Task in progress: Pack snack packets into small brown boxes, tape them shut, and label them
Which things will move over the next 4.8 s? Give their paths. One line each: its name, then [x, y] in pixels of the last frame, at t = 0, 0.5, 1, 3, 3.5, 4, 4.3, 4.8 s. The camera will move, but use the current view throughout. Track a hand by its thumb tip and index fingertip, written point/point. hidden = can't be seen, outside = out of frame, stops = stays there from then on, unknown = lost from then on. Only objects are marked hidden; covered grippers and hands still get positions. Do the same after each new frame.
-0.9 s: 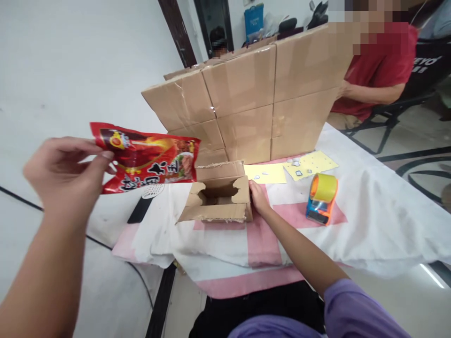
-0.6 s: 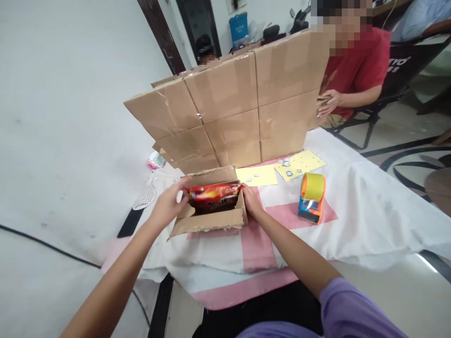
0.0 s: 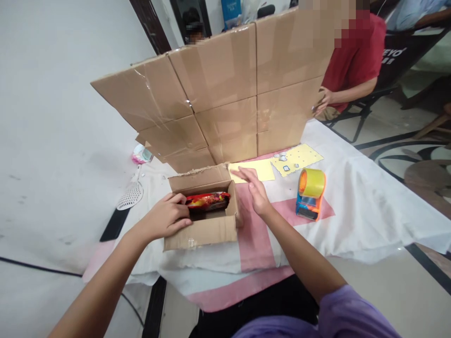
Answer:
left hand: [193, 221]/[187, 223] [167, 212]/[167, 217] [182, 222]/[191, 205] [183, 218]/[183, 215] [175, 216]/[178, 207] unknown
right hand: [247, 182]/[234, 169] [226, 218]/[216, 210] [222, 223]/[221, 210] [218, 211]/[223, 194] [217, 203]/[216, 183] [218, 207]/[220, 190] [220, 204]/[220, 186] [224, 186]/[224, 161]

